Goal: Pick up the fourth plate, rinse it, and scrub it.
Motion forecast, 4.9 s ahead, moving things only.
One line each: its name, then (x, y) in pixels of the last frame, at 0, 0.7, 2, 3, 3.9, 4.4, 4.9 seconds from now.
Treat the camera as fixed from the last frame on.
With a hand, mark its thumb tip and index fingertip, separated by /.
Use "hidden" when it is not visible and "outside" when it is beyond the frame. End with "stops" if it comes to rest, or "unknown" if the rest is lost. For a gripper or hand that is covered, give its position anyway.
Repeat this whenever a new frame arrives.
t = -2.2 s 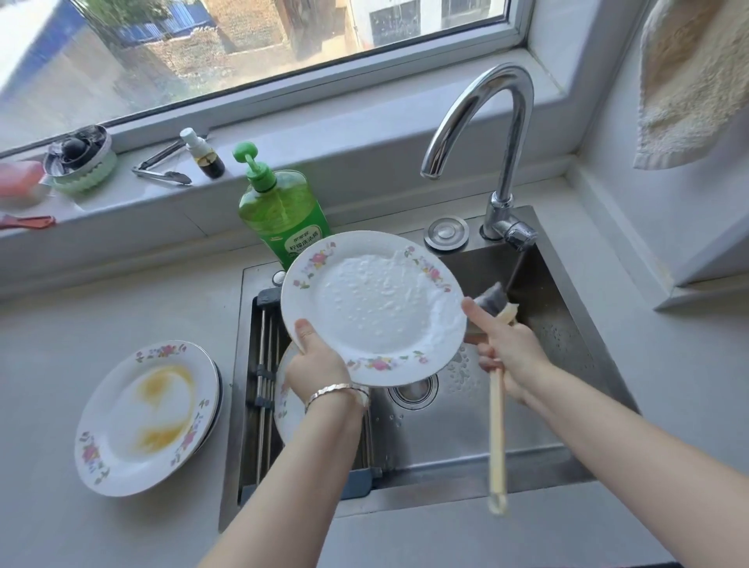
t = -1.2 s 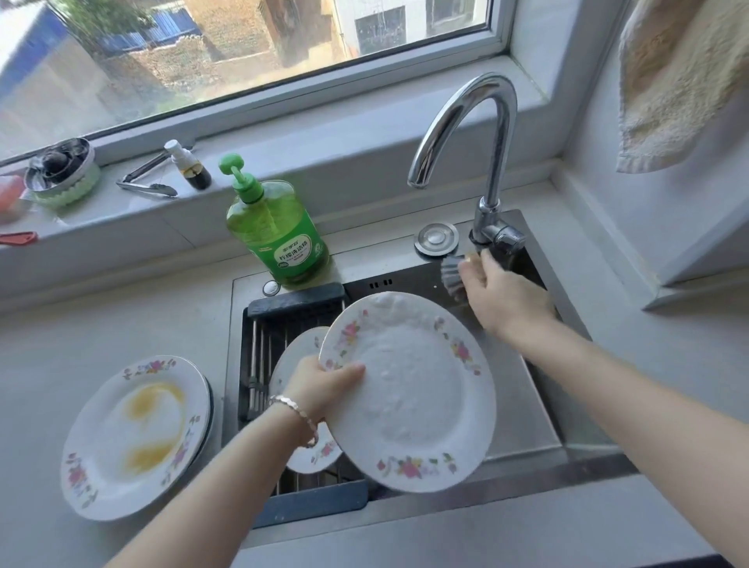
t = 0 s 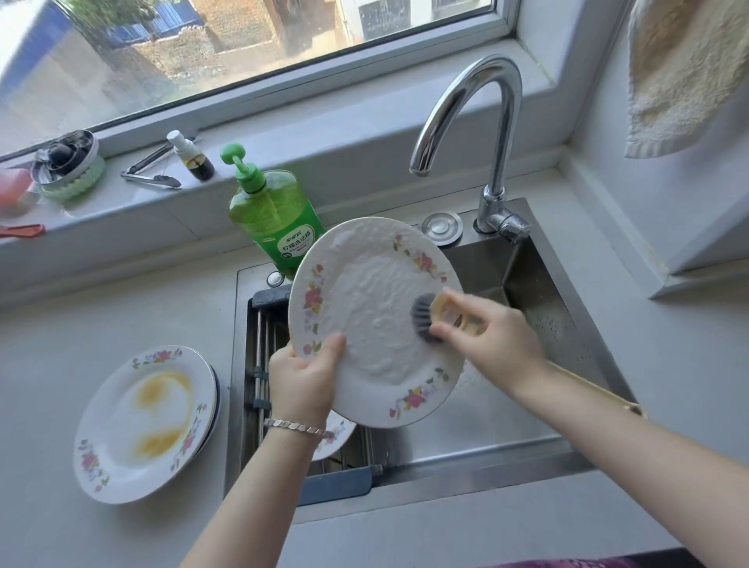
white floral plate: (374, 322) (347, 305) (447, 341) (424, 385) (404, 350) (385, 333) (424, 338)
long-handled dish brush: (515, 351) (509, 385) (532, 373) (521, 329) (491, 304) (489, 319) (527, 378)
left hand: (340, 333)/(337, 336) (320, 324)/(317, 332) (450, 409)/(423, 332) (418, 354)/(402, 356) (392, 353)/(377, 345) (367, 333)/(347, 324) (373, 331)/(384, 334)
right hand: (431, 326)/(441, 286) (412, 355)/(421, 319) (496, 333)/(519, 321) (412, 293)/(415, 255) (468, 291)/(482, 269) (465, 310)/(476, 288) (484, 291)/(457, 304)

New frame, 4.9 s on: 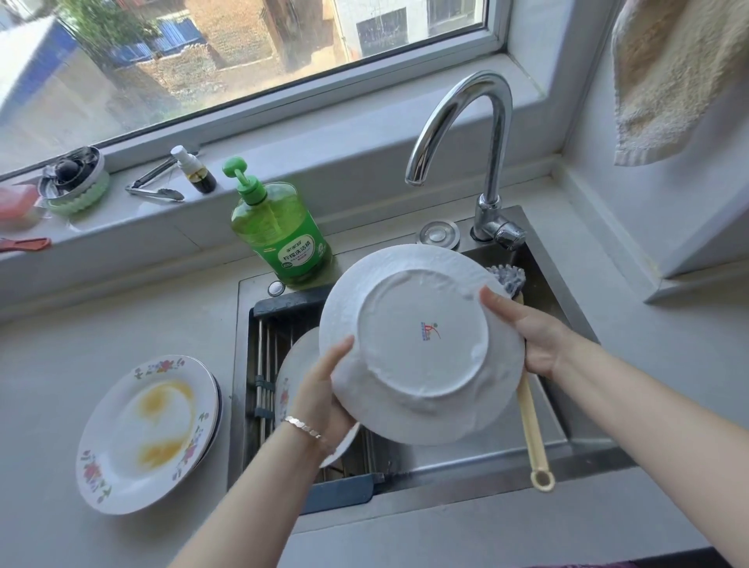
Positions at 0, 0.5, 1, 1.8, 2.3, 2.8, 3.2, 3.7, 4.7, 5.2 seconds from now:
white floral plate: (421, 343) (403, 360) (385, 349) (373, 347) (356, 331) (343, 334) (364, 344) (404, 376) (400, 313) (415, 293)
long-handled dish brush: (523, 381) (527, 322) (489, 362) (532, 348) (518, 397) (528, 389) (539, 376) (551, 335) (491, 261) (503, 267)
chrome faucet lever: (511, 246) (511, 246) (511, 246) (511, 246) (511, 246) (511, 246) (511, 246) (511, 246) (507, 227) (512, 235)
left hand: (372, 337)/(382, 340) (351, 308)/(356, 343) (341, 314)/(346, 345) (320, 315)/(323, 352) (296, 309)/(301, 346) (282, 322)/(293, 344) (309, 320)/(310, 356) (345, 337)/(352, 360) (362, 273)/(363, 298) (372, 255)/(375, 278)
right hand: (479, 296)/(454, 310) (424, 276)/(430, 249) (379, 379)/(372, 345) (424, 325)/(427, 302) (406, 381)/(406, 354) (415, 362)/(417, 345) (426, 360)/(423, 346) (458, 304)/(469, 307) (483, 232)/(493, 253) (508, 236)/(507, 261)

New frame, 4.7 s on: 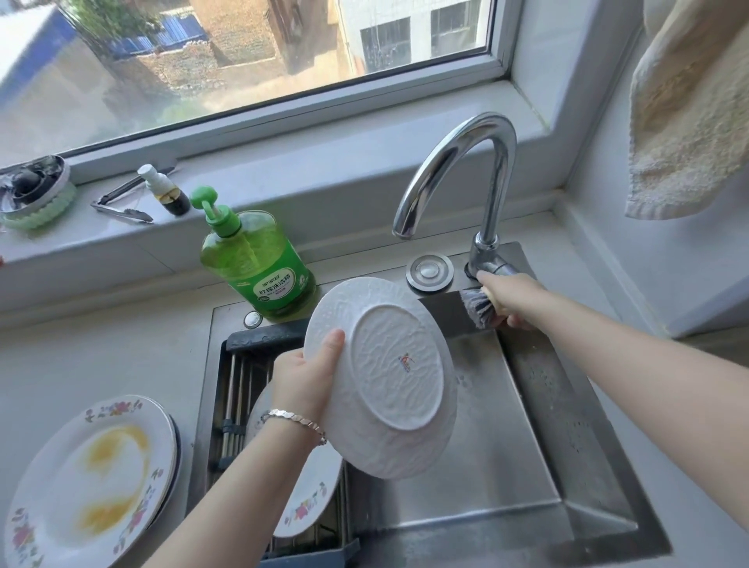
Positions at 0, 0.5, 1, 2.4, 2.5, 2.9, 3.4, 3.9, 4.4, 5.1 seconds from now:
white floral plate: (382, 377) (400, 354) (393, 362) (418, 393) (424, 387) (411, 379) (382, 358) (359, 329) (341, 336) (386, 411)
long-handled dish brush: (486, 308) (498, 313) (482, 346) (479, 324) (499, 308) (512, 305) (482, 351) (499, 406) (535, 391) (511, 352)
chrome faucet lever: (506, 276) (510, 283) (507, 299) stops
left hand: (340, 327)/(340, 357) (354, 306)/(354, 335) (361, 302)/(353, 334) (356, 299)/(365, 350) (352, 301)/(359, 356) (346, 298)/(344, 360) (325, 296)/(337, 341) (271, 297)/(301, 331) (248, 313)/(280, 340) (350, 348)/(346, 376)
right hand: (479, 276)/(488, 300) (506, 280)/(504, 306) (365, 340)/(365, 310) (357, 290)/(354, 281) (386, 266)/(392, 280) (403, 256)/(410, 275) (353, 366)/(347, 333) (377, 426)/(367, 388) (422, 353)/(420, 326) (410, 314)/(411, 299)

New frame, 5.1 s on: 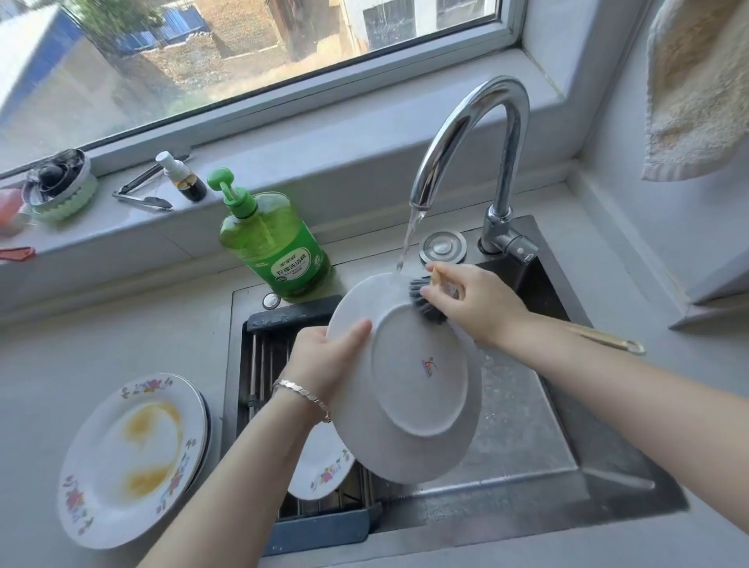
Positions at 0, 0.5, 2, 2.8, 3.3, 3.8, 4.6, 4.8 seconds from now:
white floral plate: (405, 377) (482, 340) (400, 343) (427, 344) (446, 372) (420, 360) (402, 334) (420, 319)
long-handled dish brush: (527, 319) (554, 408) (549, 368) (492, 379) (485, 329) (523, 302) (514, 298) (507, 328)
left hand: (368, 319)/(365, 345) (490, 348)/(475, 370) (333, 318)/(360, 319) (349, 322)/(381, 340) (366, 327)/(383, 353) (360, 320)/(371, 343) (385, 311)/(373, 347) (403, 332)/(381, 324)
right hand: (425, 284)/(426, 271) (466, 314)/(487, 323) (425, 356)/(416, 312) (360, 372)/(352, 329) (367, 316)/(363, 277) (513, 287)/(523, 302) (496, 273)/(508, 298) (494, 306)/(509, 330)

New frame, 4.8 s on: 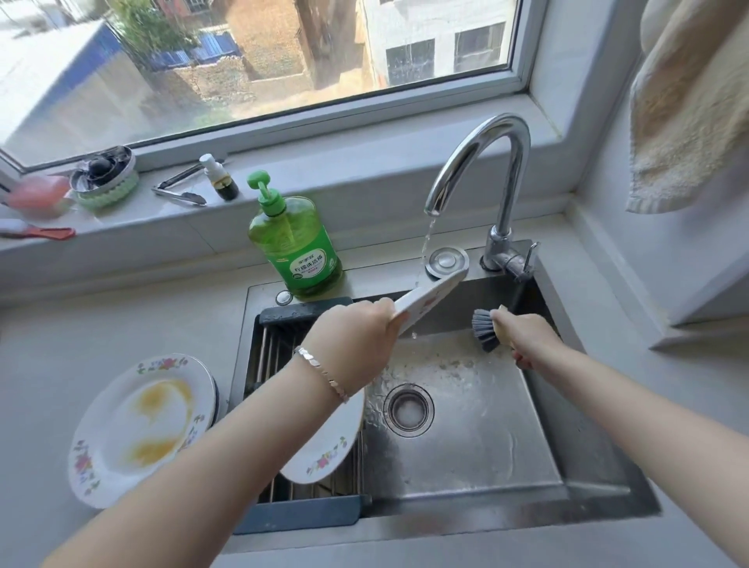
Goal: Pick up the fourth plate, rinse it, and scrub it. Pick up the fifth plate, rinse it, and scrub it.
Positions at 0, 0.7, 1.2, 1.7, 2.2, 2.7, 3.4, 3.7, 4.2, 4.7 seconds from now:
white floral plate: (427, 299) (321, 370) (301, 407) (322, 410) (316, 410) (323, 420) stops
white floral plate with brown stains: (142, 427) (142, 427) (142, 427) (142, 427) (142, 427) (142, 427) (139, 431) (151, 392) (349, 340) (422, 311)
long-handled dish brush: (501, 331) (475, 421) (409, 422) (364, 359) (351, 365) (285, 418) (249, 443) (277, 412) (477, 360) (560, 302)
left hand: (412, 309)/(390, 311) (270, 320)/(262, 367) (245, 412)/(258, 433) (277, 435)/(280, 463) (274, 438)/(280, 469) (117, 413)/(95, 404) (86, 439)/(73, 455) (90, 377)/(68, 400) (268, 310)/(296, 334) (348, 266)/(363, 299)
right hand: (491, 311)/(502, 333) (418, 372)/(446, 356) (362, 396)/(367, 386) (362, 381)/(357, 375) (358, 374)/(354, 364) (237, 384)/(240, 385) (206, 407)/(204, 412) (234, 375)/(237, 376) (421, 311)/(428, 313) (519, 233)/(544, 252)

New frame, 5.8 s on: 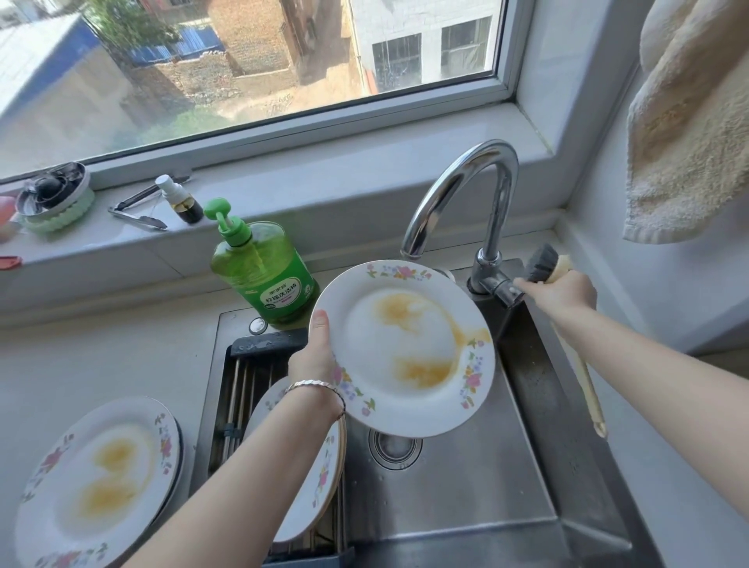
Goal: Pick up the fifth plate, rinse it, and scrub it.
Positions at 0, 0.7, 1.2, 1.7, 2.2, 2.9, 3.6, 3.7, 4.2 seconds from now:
white floral plate with brown stains: (403, 348) (401, 367) (401, 350) (391, 344) (366, 330) (357, 334) (347, 337) (347, 338) (369, 366)
long-handled dish brush: (568, 345) (473, 367) (426, 279) (470, 379) (492, 382) (500, 407) (524, 406) (499, 426) (503, 304)
left hand: (325, 305)/(338, 336) (333, 313)/(348, 358) (338, 303)/(343, 344) (324, 303)/(328, 344) (302, 299)/(307, 351) (293, 307)/(297, 366) (281, 315)/(290, 368) (279, 316)/(290, 369) (307, 327)/(308, 381)
right hand: (516, 278)/(542, 288) (379, 353)/(382, 307) (408, 286)/(424, 247) (379, 381)/(376, 323) (411, 365)/(420, 318) (406, 399)/(403, 348) (431, 393)/(431, 344) (413, 438)/(406, 381) (491, 285)/(508, 290)

